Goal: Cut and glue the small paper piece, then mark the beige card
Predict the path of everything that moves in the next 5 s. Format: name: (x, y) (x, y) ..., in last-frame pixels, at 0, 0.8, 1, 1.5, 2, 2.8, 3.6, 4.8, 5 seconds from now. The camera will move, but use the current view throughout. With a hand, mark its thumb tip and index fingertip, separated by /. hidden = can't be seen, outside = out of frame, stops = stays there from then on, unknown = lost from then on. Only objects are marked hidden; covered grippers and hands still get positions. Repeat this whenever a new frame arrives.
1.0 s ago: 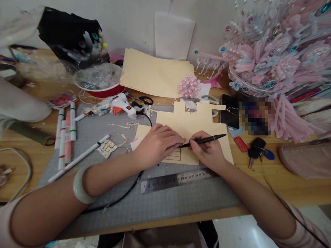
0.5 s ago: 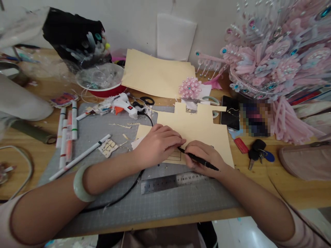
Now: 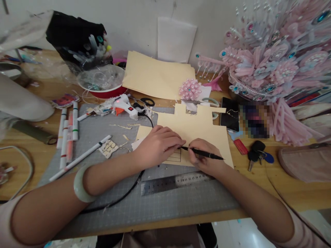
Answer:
black marker pen: (202, 153) (208, 146) (208, 146) (207, 146) (207, 147) (186, 168) (186, 165) (188, 162) (193, 159)
small black pen cap: hidden (167, 143) (167, 142) (168, 144) (156, 144) stops
left hand: (180, 145)/(184, 146) (166, 139)/(170, 139) (165, 138)/(170, 138) (167, 140)/(171, 141) (168, 144)/(172, 147) stops
right hand: (190, 151)/(189, 152) (194, 147)/(194, 148) (194, 148)/(194, 149) (193, 147)/(193, 149) (194, 148)/(194, 150) (174, 163)/(171, 161) (177, 161)/(172, 162) (177, 162)/(173, 159) (180, 158)/(177, 156)

